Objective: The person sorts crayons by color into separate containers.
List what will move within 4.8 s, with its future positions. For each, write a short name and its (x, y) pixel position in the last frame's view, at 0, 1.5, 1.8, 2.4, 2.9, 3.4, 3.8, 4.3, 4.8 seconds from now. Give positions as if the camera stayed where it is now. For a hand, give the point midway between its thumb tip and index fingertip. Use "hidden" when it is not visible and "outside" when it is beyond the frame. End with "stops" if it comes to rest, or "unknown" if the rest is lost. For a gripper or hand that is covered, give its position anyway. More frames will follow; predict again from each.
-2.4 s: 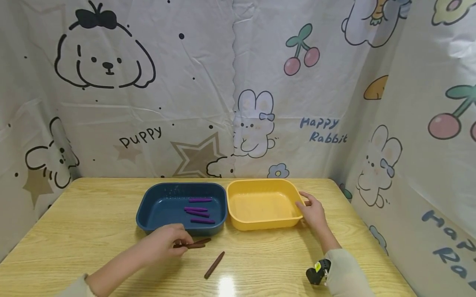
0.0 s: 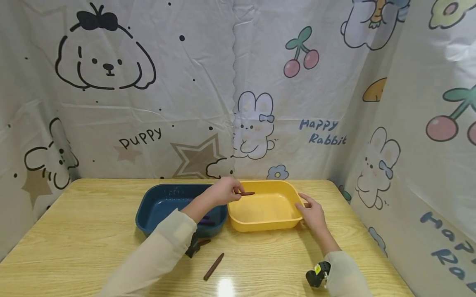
left hand: (242, 195) (251, 198) (246, 201) (238, 215) (222, 231) (201, 245) (192, 246) (194, 244) (196, 247)

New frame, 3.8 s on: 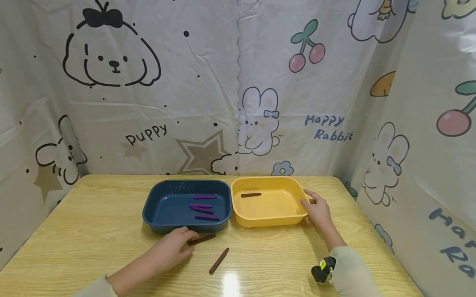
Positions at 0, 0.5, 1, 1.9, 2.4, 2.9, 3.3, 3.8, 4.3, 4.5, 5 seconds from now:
brown crayon: (202, 239) (203, 239) (204, 242) (220, 229) (227, 207) (238, 196) (247, 193) (257, 194) (258, 193) (259, 194) (253, 197)
left hand: (197, 241) (199, 240) (201, 242) (216, 230) (222, 210) (233, 199) (242, 195) (251, 195) stops

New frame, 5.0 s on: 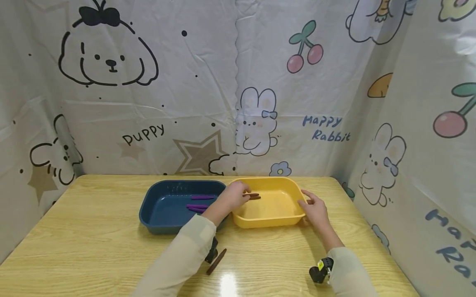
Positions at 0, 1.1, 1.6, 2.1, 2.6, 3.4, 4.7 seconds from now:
brown crayon: (216, 262) (216, 262) (216, 262) (218, 260) (219, 259) (221, 247) (236, 207)
left hand: (250, 193) (247, 213) (238, 233) (224, 254) (220, 261) (220, 247) (235, 208)

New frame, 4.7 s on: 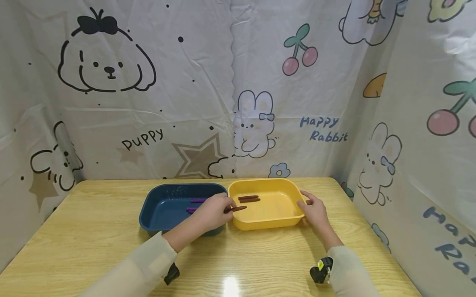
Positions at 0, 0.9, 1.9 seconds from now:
brown crayon: (235, 209) (252, 203) (255, 201)
left hand: (234, 210) (249, 204) (253, 202)

